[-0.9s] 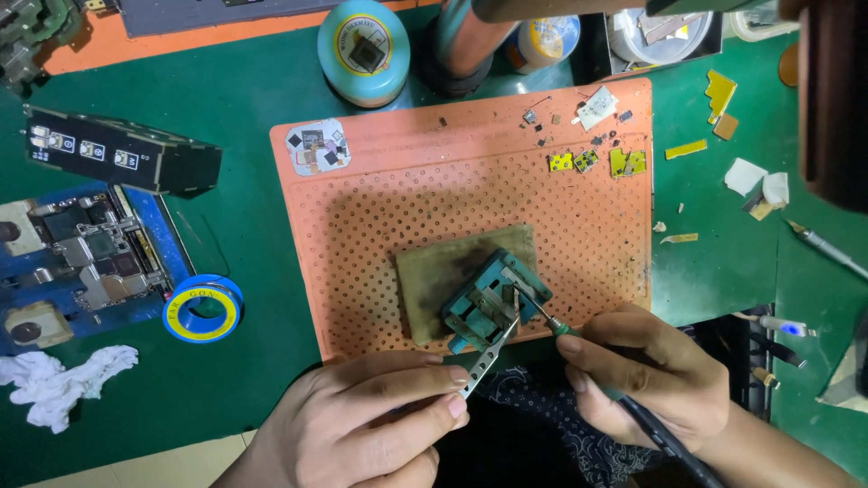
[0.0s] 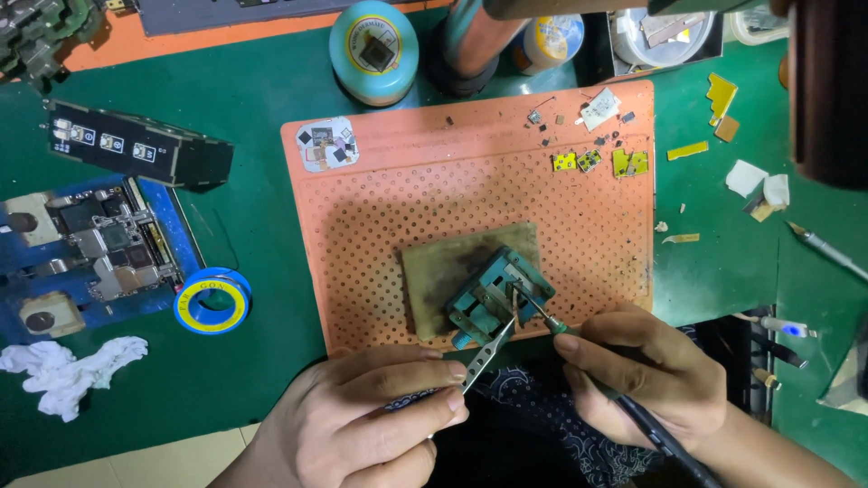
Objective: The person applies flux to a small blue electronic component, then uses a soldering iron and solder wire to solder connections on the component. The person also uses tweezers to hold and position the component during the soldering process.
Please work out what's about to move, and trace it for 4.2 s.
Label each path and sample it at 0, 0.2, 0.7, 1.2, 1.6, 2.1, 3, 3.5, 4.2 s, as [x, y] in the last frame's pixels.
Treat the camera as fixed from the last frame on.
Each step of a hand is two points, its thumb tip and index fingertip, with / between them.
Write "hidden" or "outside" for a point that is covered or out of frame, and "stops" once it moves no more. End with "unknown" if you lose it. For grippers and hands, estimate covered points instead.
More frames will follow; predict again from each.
left hand: [434, 424]/[453, 412] [429, 422]/[451, 416] [428, 424]/[444, 417] [431, 423]/[431, 434] [433, 422]/[436, 431] [434, 434]/[440, 430] [433, 431]/[436, 435] [431, 423]/[438, 431] [424, 426]/[419, 440]

